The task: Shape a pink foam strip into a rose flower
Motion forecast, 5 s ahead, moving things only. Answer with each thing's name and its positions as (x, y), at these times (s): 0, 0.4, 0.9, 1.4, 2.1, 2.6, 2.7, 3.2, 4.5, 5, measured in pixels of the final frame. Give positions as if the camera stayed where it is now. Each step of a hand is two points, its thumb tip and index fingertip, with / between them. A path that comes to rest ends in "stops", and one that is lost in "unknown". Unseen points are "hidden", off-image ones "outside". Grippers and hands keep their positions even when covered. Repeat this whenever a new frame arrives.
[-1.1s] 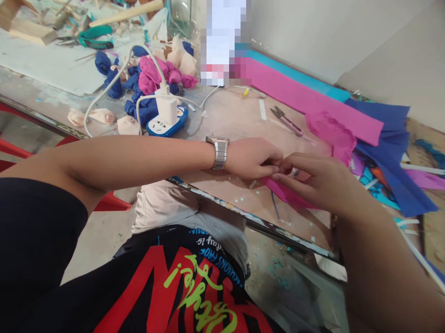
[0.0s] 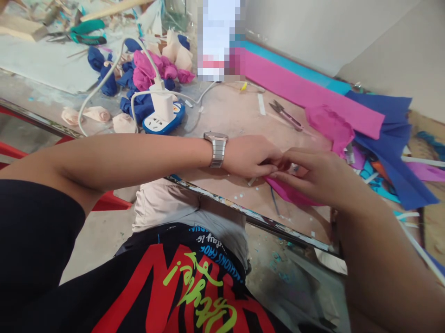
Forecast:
pink foam strip being shaped: (287, 191) (287, 191) (287, 195) (289, 188) (289, 182) (288, 181) (288, 181) (286, 187) (287, 189) (286, 192)
left hand: (273, 170)/(269, 173) (273, 170)/(268, 173) (272, 175)/(267, 176) (277, 168)/(270, 171) (286, 158)/(275, 163) (284, 159)/(274, 163) (283, 158)/(274, 163) (277, 167)/(270, 170) (275, 166)/(269, 170) (274, 175)/(268, 174)
right hand: (272, 173)/(279, 174) (272, 174)/(278, 175) (271, 175)/(275, 178) (274, 169)/(281, 172) (283, 165)/(281, 165) (284, 165)/(282, 165) (284, 166)/(281, 165) (280, 171)/(281, 173) (279, 171)/(282, 174) (272, 175)/(277, 176)

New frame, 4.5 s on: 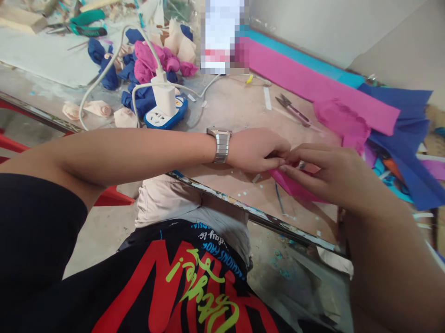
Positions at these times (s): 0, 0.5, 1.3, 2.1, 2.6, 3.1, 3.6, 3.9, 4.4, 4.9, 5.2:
left hand: (281, 163)/(275, 167) (280, 173)/(273, 172) (281, 173)/(273, 171) (282, 176)/(273, 173) (282, 175)/(274, 173) (287, 170)/(274, 168) (287, 163)/(278, 165) (290, 162)/(279, 166) (289, 165)/(279, 168) (289, 166)/(277, 168) (286, 172)/(276, 172)
right hand: (285, 168)/(288, 172) (277, 172)/(283, 174) (279, 173)/(280, 172) (278, 174)/(282, 173) (278, 174)/(284, 173) (283, 168)/(287, 170) (285, 164)/(288, 168) (289, 161)/(296, 164) (288, 162)/(296, 165) (285, 164)/(293, 168) (283, 168)/(290, 170)

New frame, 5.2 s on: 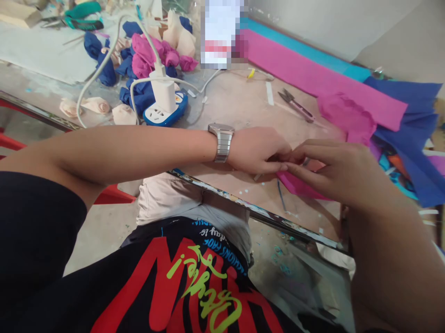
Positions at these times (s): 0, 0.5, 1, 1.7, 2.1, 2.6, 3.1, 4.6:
left hand: (289, 168)/(278, 168) (288, 168)/(277, 167) (282, 170)/(276, 169) stops

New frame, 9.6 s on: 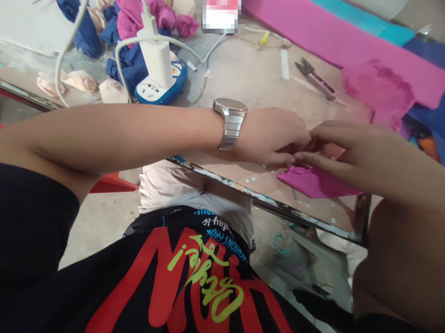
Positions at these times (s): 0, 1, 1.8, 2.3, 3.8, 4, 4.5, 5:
left hand: (292, 161)/(286, 159) (292, 160)/(286, 159) (299, 163)/(288, 159) stops

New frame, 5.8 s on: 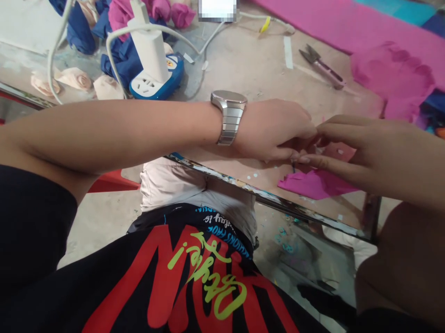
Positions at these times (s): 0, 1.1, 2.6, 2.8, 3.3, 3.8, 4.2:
pink foam strip being shaped: (318, 183) (317, 182) (317, 183) (319, 184) (317, 183) (309, 170) (323, 156)
left hand: (300, 158)/(294, 154) (299, 159)/(294, 153) (301, 163)/(296, 155) (306, 160)/(294, 152) (299, 159)/(298, 156) (311, 153)/(293, 153) (312, 137)/(295, 140)
right hand: (305, 159)/(309, 153) (304, 161)/(313, 151) (305, 162)/(310, 151) (307, 161)/(314, 152) (300, 181)/(313, 168) (313, 155)/(311, 157) (322, 138)/(325, 135)

